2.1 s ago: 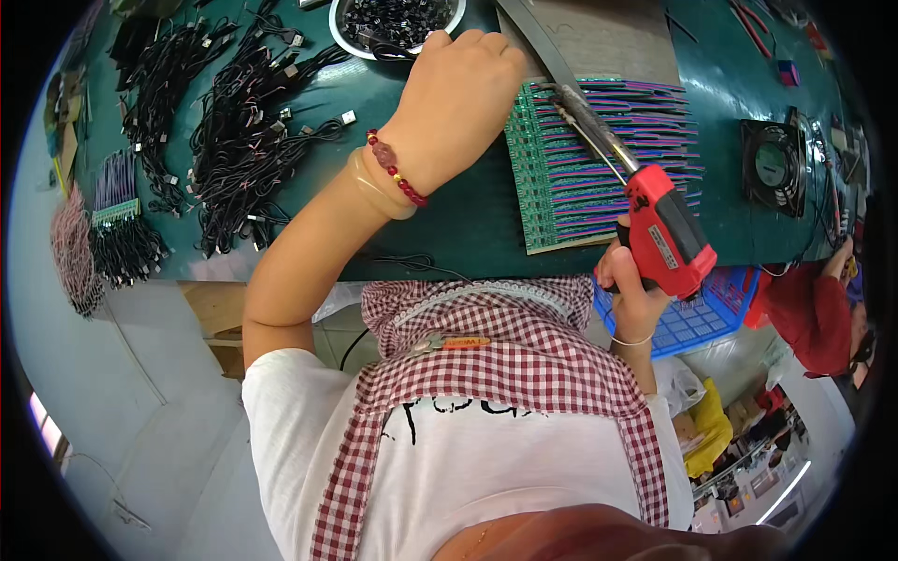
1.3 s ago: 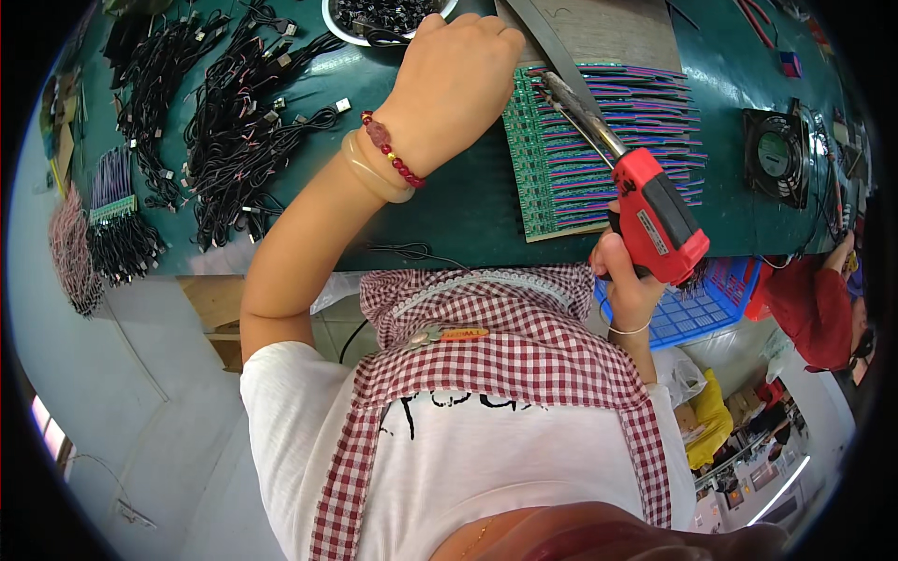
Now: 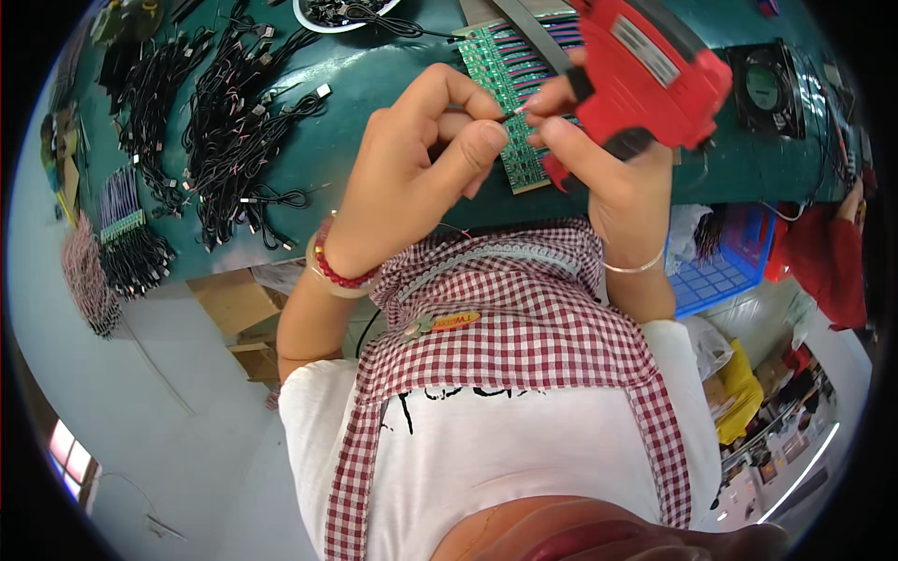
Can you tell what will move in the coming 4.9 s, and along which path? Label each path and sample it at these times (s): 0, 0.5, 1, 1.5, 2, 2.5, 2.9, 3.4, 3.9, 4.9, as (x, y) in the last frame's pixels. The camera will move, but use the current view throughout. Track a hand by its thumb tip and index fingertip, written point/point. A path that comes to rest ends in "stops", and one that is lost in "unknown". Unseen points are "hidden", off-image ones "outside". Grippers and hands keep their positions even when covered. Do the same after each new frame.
red soldering gun: (638, 63) (652, 85) (633, 74) (676, 110) (641, 145) (647, 154) (649, 162) (643, 161) (644, 162) (698, 129)
black bundled USB cable: (470, 129) (481, 152) (503, 149) (443, 62) (459, 52) (425, 47) (396, 44) (361, 42) (363, 40) (392, 58)
left hand: (496, 121)/(486, 126) (517, 144)/(508, 135) (511, 143)/(509, 134) (465, 59)/(458, 50) (475, 48)/(468, 45) (487, 49)/(480, 44) (486, 48)/(479, 44) (483, 48)/(479, 43) (484, 44)/(476, 42) (433, 194)/(427, 179)
right hand: (551, 126)/(571, 56) (546, 149)/(566, 74) (546, 147)/(564, 76) (611, 149)/(629, 103) (598, 186)/(606, 157) (600, 189)/(610, 163) (605, 195)/(615, 165) (597, 196)/(607, 182) (592, 198)/(605, 183) (648, 164)/(641, 122)

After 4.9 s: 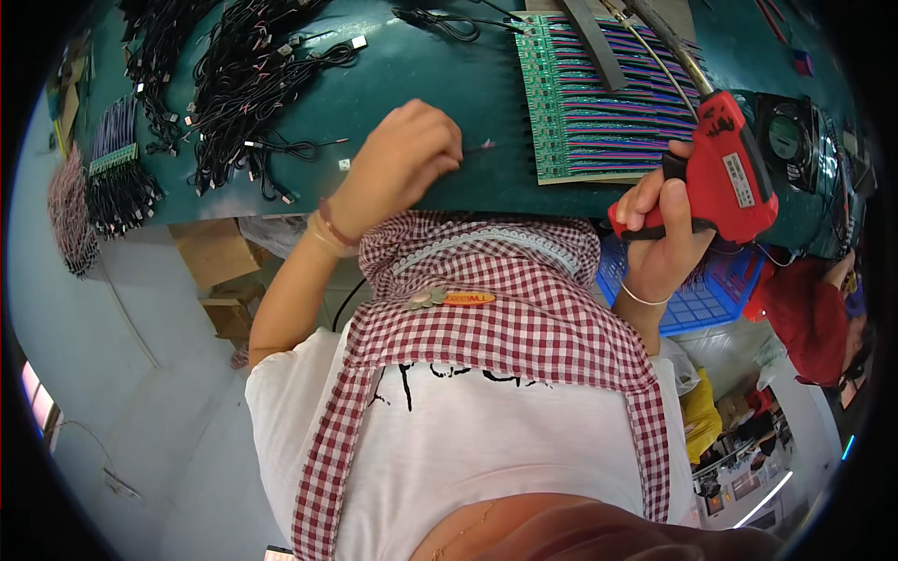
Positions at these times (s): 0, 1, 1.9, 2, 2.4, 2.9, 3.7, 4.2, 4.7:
red soldering gun: (727, 157) (663, 114) (661, 110) (659, 106) (716, 152) (664, 180) (665, 187) (668, 193) (703, 187)
black bundled USB cable: (456, 151) (492, 165) (521, 153) (513, 155) (484, 59) (404, 33) (400, 32) (405, 24) (422, 30)
left hand: (450, 168)/(448, 151) (531, 166)/(523, 154) (535, 144)/(539, 137) (543, 151)/(546, 140) (512, 56)/(509, 49) (526, 46)/(518, 38) stops
right hand: (675, 179)/(674, 138) (573, 164)/(596, 104) (570, 160)/(599, 103) (574, 159)/(605, 103) (648, 170)/(662, 135) (617, 203)/(628, 178) (609, 210)/(628, 189) (619, 213)/(632, 186) (648, 200)/(655, 170)

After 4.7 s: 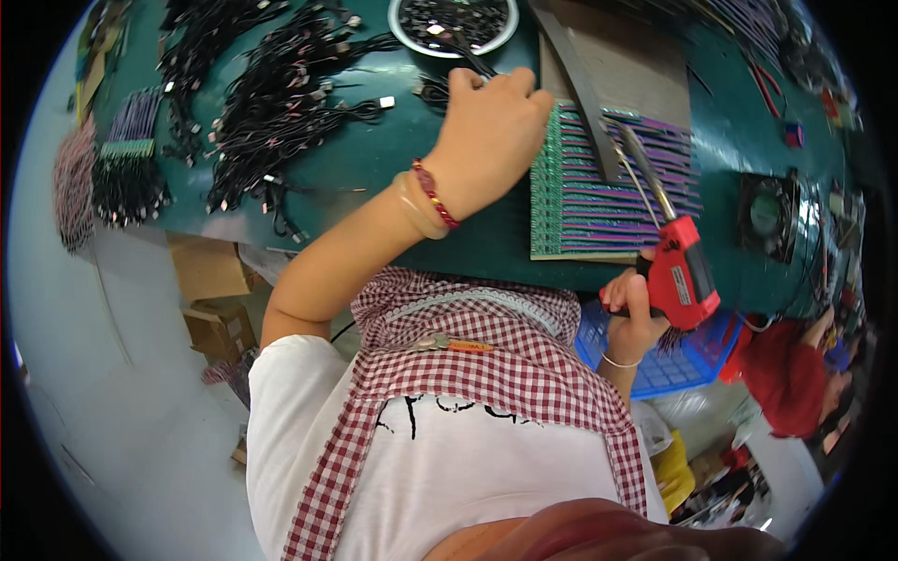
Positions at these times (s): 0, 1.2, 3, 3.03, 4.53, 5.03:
red soldering gun: (681, 264) (736, 250) (630, 187) (631, 187) (641, 171) (665, 245)
black bundled USB cable: hidden (365, 177) (523, 227) (523, 229) (528, 212) (483, 156)
left hand: (536, 122)/(533, 119) (362, 188)/(367, 169) (536, 219)/(525, 221) (537, 219)/(527, 220) (552, 208)/(554, 198) (527, 130)/(526, 124)
right hand: (629, 275)/(639, 247) (712, 265)/(701, 230) (567, 218)/(574, 205) (567, 219)/(574, 206) (580, 215)/(600, 171) (624, 265)/(630, 234)

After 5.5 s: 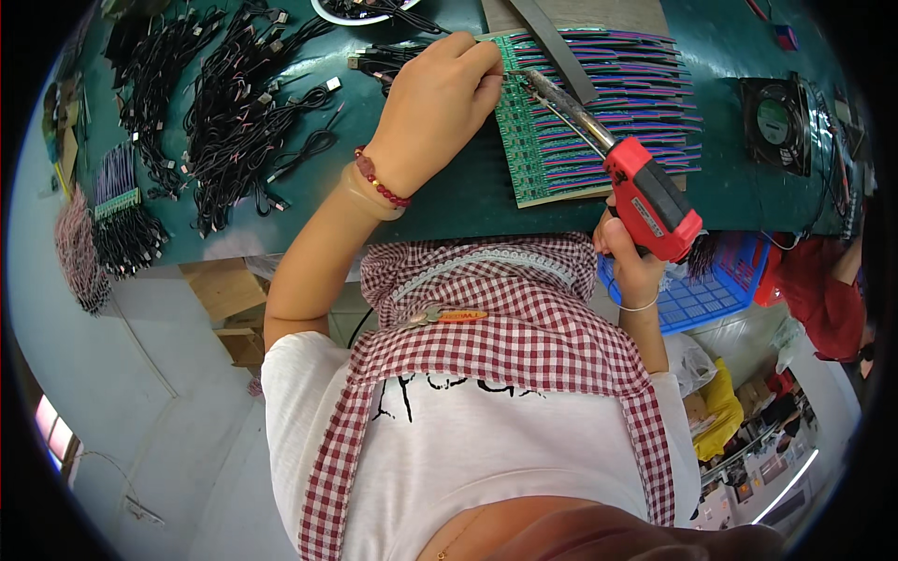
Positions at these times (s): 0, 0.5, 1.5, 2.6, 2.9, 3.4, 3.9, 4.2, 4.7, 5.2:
red soldering gun: (645, 191) (658, 198) (642, 203) (665, 206) (707, 200) (636, 95) (627, 104) (631, 103) (680, 158) (651, 206)
black bundled USB cable: (387, 87) (388, 86) (388, 85) (381, 84) (439, 93) stops
black bundled USB cable: (309, 146) (309, 146) (309, 146) (309, 146) (359, 153) (472, 176) (500, 183) (506, 177) (473, 95) hidden
left hand: (492, 77)/(488, 71) (494, 74)/(490, 68) (494, 75)/(485, 70) (491, 73)/(483, 67) (340, 127)/(328, 111) (512, 165)/(502, 161) (526, 174)/(523, 166) (524, 165)/(519, 160) (494, 93)/(487, 86) (504, 92)/(495, 87)
right hand: (605, 221)/(612, 195) (605, 226)/(612, 212) (603, 230)/(612, 200) (612, 225)/(622, 191) (659, 218)/(663, 182) (553, 164)/(578, 99) (555, 162)/(569, 120) (557, 165)/(576, 118) (619, 190)/(631, 152) (612, 232)/(622, 204)

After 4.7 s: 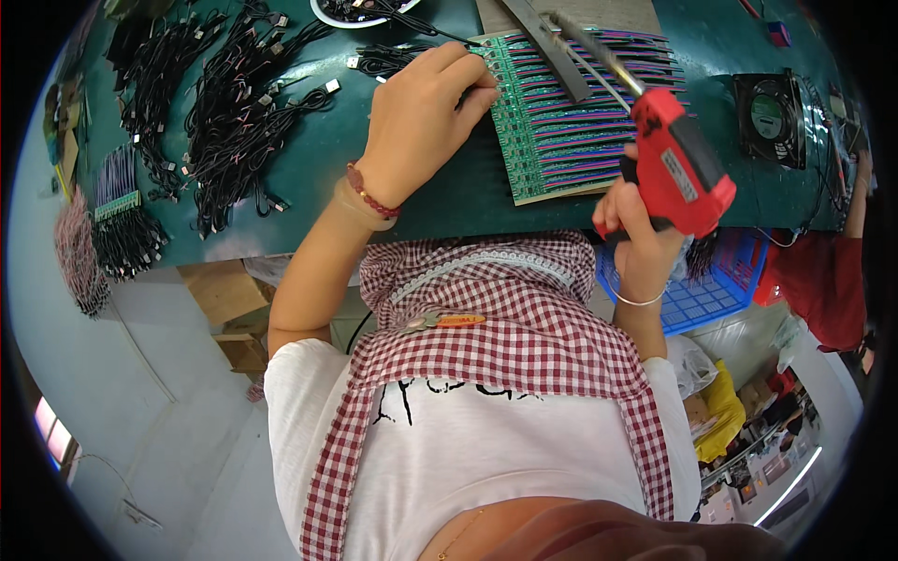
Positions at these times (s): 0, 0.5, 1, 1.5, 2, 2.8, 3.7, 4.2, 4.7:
red soldering gun: (675, 154) (646, 205) (645, 213) (642, 218) (687, 212) (712, 197) (619, 115) (608, 118) (590, 130)
black bundled USB cable: (302, 105) (302, 105) (302, 105) (302, 105) (302, 105) (302, 105) (424, 147) (493, 177) (498, 179)
left hand: (488, 93)/(481, 86) (499, 92)/(490, 87) (501, 90)/(489, 86) (500, 89)/(492, 82) (432, 89)/(435, 69) (370, 158)/(321, 120) (505, 178)/(504, 174) (530, 179)/(519, 174) (530, 188)/(517, 181)
right hand: (615, 187)/(625, 149) (608, 231)/(617, 203) (604, 238)/(616, 204) (598, 242)/(609, 213) (634, 226)/(642, 190) (666, 215)/(666, 175) (551, 165)/(552, 149) (551, 168)/(558, 154) (548, 177)/(554, 158)

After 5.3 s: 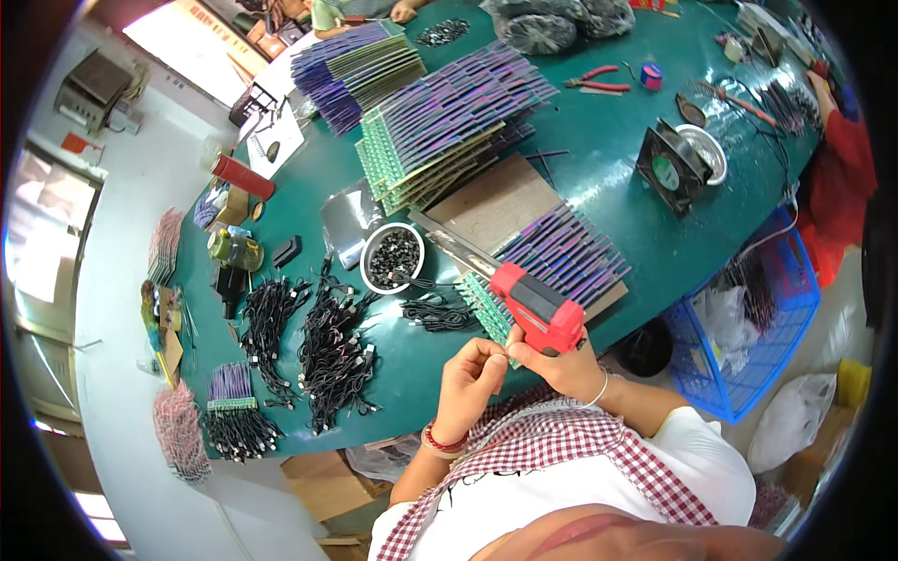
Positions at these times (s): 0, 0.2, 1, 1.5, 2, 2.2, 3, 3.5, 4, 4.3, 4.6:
red soldering gun: (533, 304) (525, 310) (544, 275) (602, 270) (624, 324) (622, 330) (630, 321) (627, 330) (631, 329) (631, 326) (635, 299)
black bundled USB cable: (498, 356) (498, 363) (441, 372) (426, 336) (421, 329) (421, 328) (421, 327) (422, 325) (427, 316) (426, 316) hidden
left hand: (503, 355)/(504, 360) (502, 359)/(503, 360) (505, 346)/(497, 345) (482, 312)/(477, 308) (487, 309)/(481, 305) (487, 308)/(481, 304) (487, 307)/(480, 305) (486, 307)/(480, 305) (487, 307)/(482, 304) (486, 306)/(481, 304) (462, 325)/(460, 299)
right hand: (512, 350)/(513, 339) (516, 355)/(516, 332) (516, 336)/(517, 321) (578, 314)/(578, 285) (607, 359)/(603, 337) (606, 362)/(600, 344) (611, 358)/(604, 332) (611, 365)/(603, 344) (609, 364)/(606, 339) (607, 362)/(605, 332) (609, 335)/(605, 309)

